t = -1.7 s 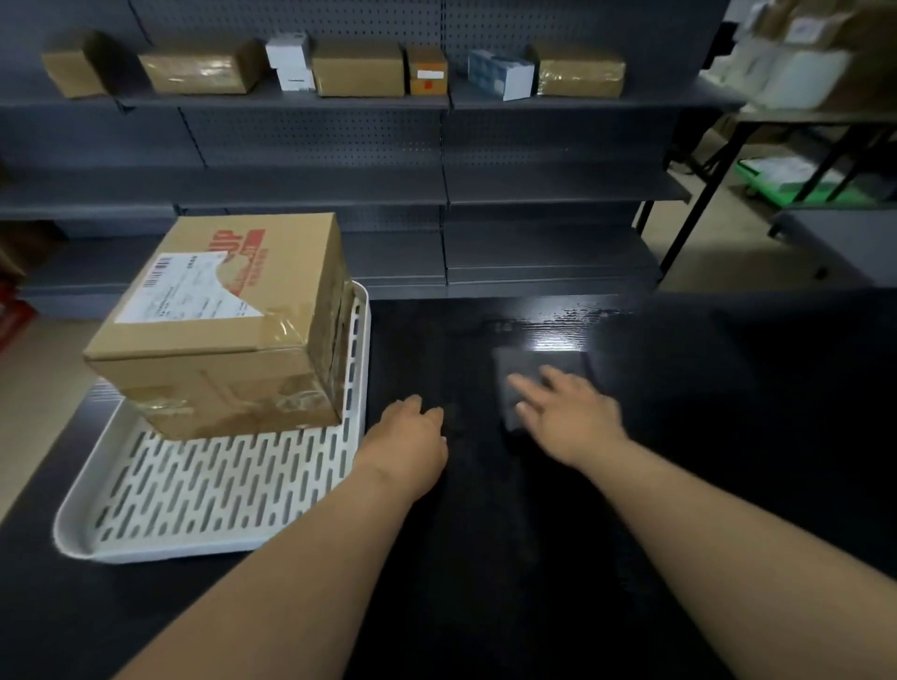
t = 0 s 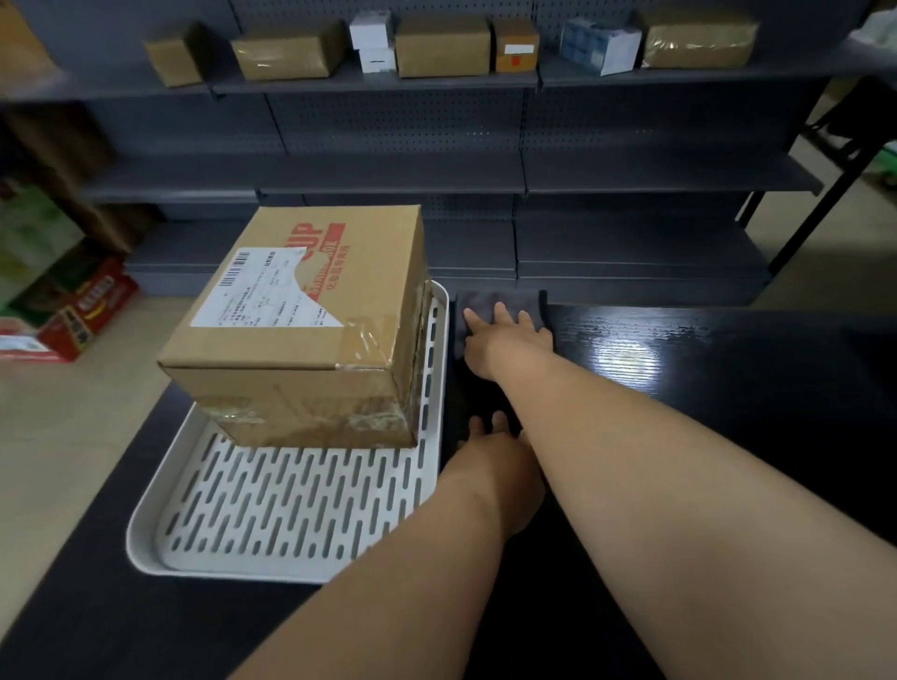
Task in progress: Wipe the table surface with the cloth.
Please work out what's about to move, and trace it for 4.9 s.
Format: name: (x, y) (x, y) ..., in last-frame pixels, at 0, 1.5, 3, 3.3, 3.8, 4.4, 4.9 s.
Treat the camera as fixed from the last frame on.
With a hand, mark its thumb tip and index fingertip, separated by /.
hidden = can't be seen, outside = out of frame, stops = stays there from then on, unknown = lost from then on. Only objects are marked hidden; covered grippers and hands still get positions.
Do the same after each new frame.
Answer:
dark gray cloth: (502, 325) (780, 557) outside outside outside (572, 566) (548, 679)
left hand: (519, 471)/(515, 424) (529, 466)/(524, 424) outside/(388, 630) outside/(391, 621) outside/(390, 630) outside/(408, 598) outside/(410, 605)
right hand: (479, 351)/(471, 305) (719, 552)/(724, 495) outside outside outside (513, 583)/(528, 513) outside/(501, 634)

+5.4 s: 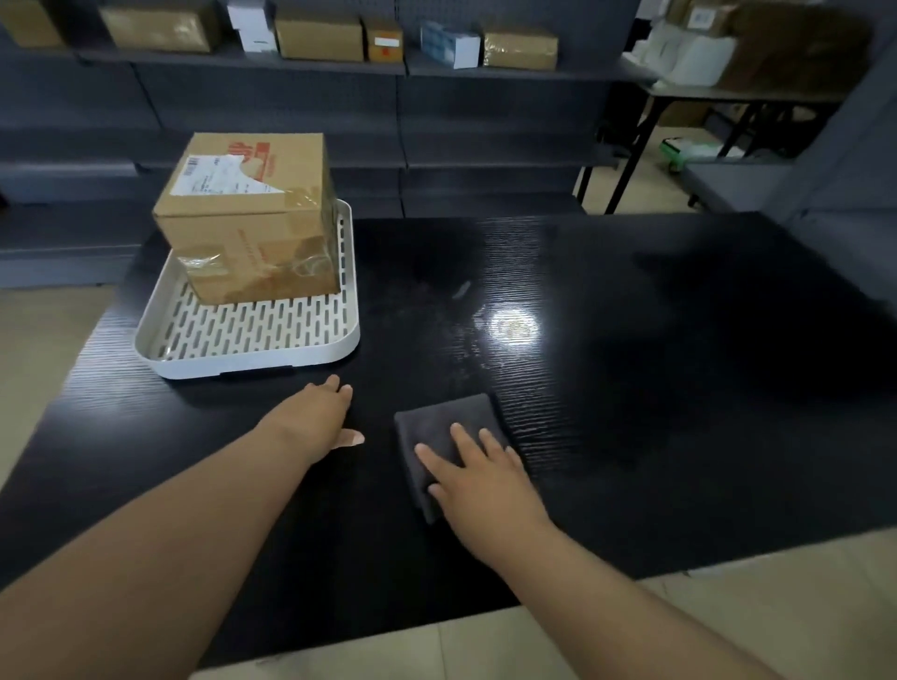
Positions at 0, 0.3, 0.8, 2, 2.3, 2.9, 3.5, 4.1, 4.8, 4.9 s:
dark gray cloth: (453, 449) (688, 403) (724, 360) (494, 266) (445, 304) (433, 272) (627, 248) (554, 227) (614, 283) (683, 272)
left hand: (358, 432)/(346, 378) (396, 426)/(380, 374) (472, 396)/(443, 349) (418, 317)/(408, 322) (404, 275)/(403, 267) (407, 259)/(406, 248) (482, 272)/(480, 257) (494, 289)/(479, 273) (502, 296)/(470, 281) (511, 300)/(479, 279)
right hand: (436, 477)/(424, 432) (646, 411)/(660, 383) (689, 370)/(691, 344) (474, 280)/(466, 258) (437, 334)/(411, 304) (419, 285)/(400, 267) (599, 251)/(607, 243) (540, 230)/(532, 217) (611, 295)/(590, 294) (661, 277)/(652, 266)

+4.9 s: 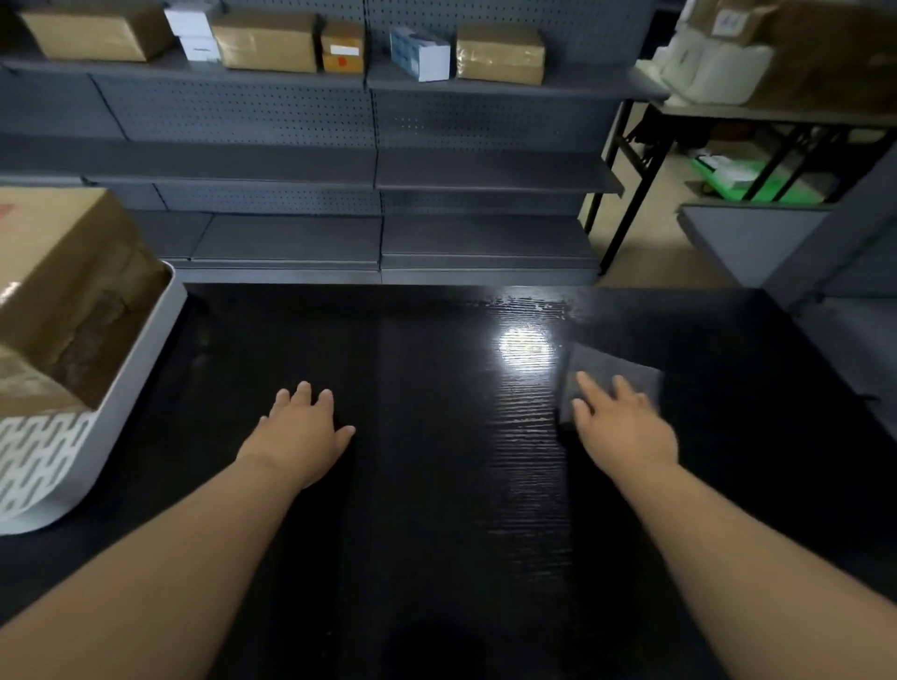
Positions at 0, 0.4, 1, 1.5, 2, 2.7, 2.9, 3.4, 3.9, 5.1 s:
dark gray cloth: (611, 393) (534, 471) (623, 460) (443, 589) (420, 602) (390, 652) outside (494, 431) (502, 335) (496, 403)
left hand: (350, 424)/(324, 383) (383, 432)/(366, 391) (388, 449)/(377, 411) (353, 457)/(336, 430) (296, 505)/(290, 471) (232, 541)/(237, 497) (235, 534)/(240, 495) (303, 436)/(303, 410) (376, 369)/(379, 349) (380, 376)/(379, 347)
right hand: (575, 399)/(576, 374) (503, 501)/(499, 470) (585, 474)/(585, 429) (421, 651)/(404, 605) outside/(378, 614) outside/(365, 651) outside (461, 442)/(469, 397) (474, 343)/(478, 315) (462, 414)/(470, 372)

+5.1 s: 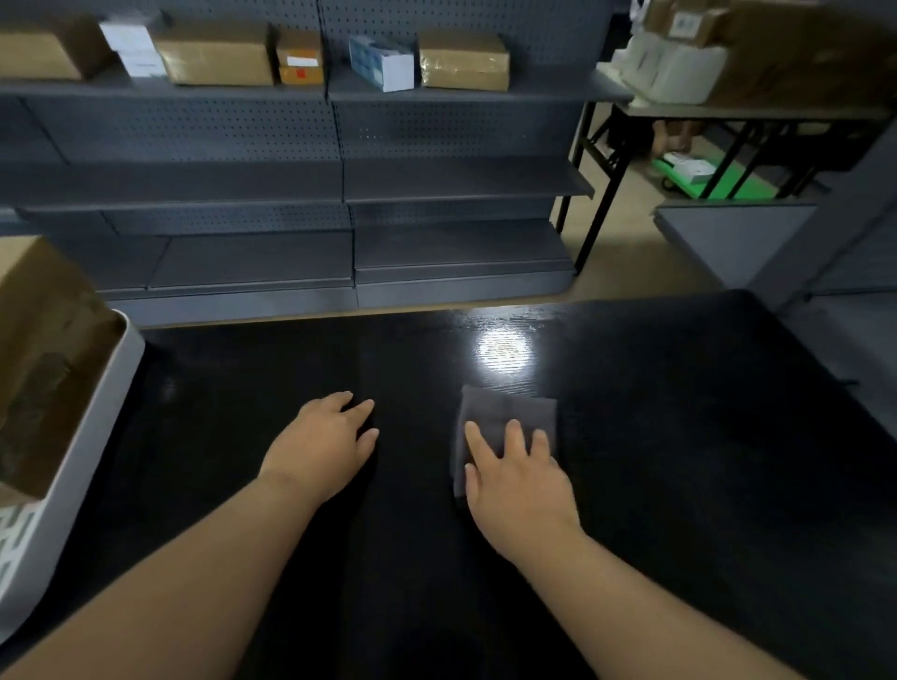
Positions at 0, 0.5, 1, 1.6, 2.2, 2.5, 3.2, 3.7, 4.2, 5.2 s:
dark gray cloth: (505, 440) (495, 593) (505, 653) outside outside (457, 460) (368, 351) (247, 403) (273, 510) outside
left hand: (377, 422)/(372, 387) (342, 508)/(332, 464) (270, 599)/(266, 539) (215, 653)/(215, 576) (242, 532)/(237, 477) (261, 499)/(260, 454) (280, 495)/(281, 446) (195, 427)/(201, 410) (130, 484)/(148, 448) (75, 622)/(111, 559)
right hand: (470, 456)/(474, 408) (458, 665)/(471, 617) outside/(466, 663) outside outside (430, 489)/(431, 452) (352, 365)/(346, 338) (222, 441)/(205, 416) (268, 559)/(255, 519) outside

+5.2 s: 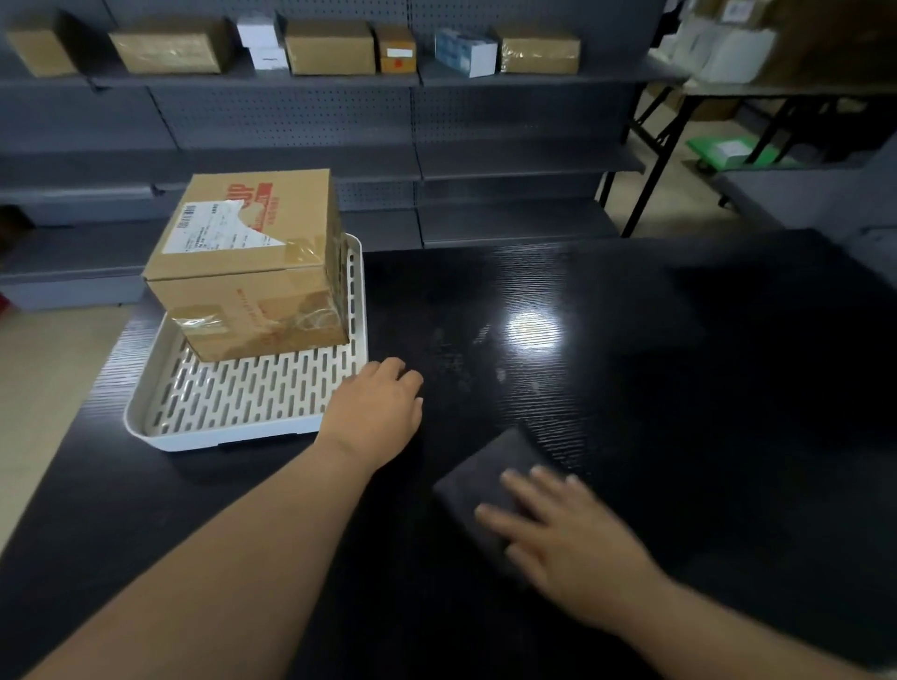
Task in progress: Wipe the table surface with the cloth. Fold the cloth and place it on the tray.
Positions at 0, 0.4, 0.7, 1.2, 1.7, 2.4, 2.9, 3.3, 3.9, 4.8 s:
dark gray cloth: (510, 499) (577, 405) (642, 401) (585, 424) (510, 501) (410, 543) (318, 519) (318, 508) (315, 482) (325, 460)
left hand: (422, 390)/(418, 368) (454, 391)/(446, 368) (460, 391)/(453, 367) (472, 388)/(459, 370) (455, 428)/(444, 400) (363, 489)/(360, 470) (291, 544)/(295, 515) (268, 570)/(289, 522) (280, 459)/(268, 465) (267, 481)/(297, 447)
right hand: (520, 563)/(495, 521) (542, 415)/(543, 383) (637, 435)/(618, 404) (564, 457)/(546, 442) (519, 543)/(468, 509) (437, 522)/(410, 504) (359, 571)/(348, 517) (362, 525)/(360, 516) (357, 492)/(347, 475) (354, 452)/(341, 433)

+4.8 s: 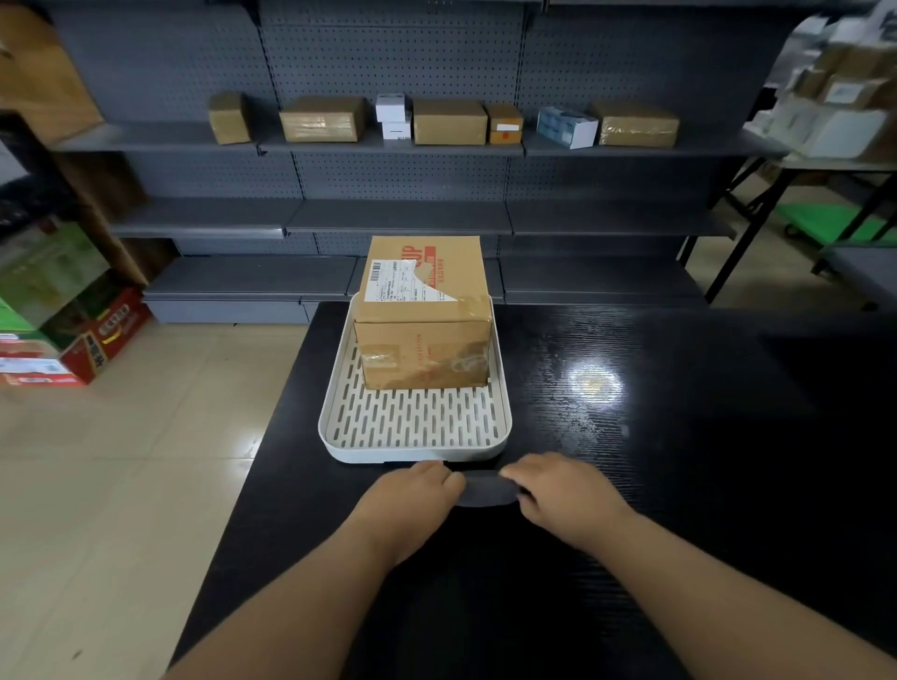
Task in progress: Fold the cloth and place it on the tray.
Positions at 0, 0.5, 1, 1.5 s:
dark gray cloth: (485, 488) (425, 385) (422, 412) (431, 413)
left hand: (436, 499)/(458, 473) (361, 433)/(383, 406) (397, 414)/(411, 393) (405, 410)/(415, 394)
right hand: (514, 484)/(497, 466) (461, 390)/(448, 372) (453, 415)/(438, 398) (470, 416)/(456, 406)

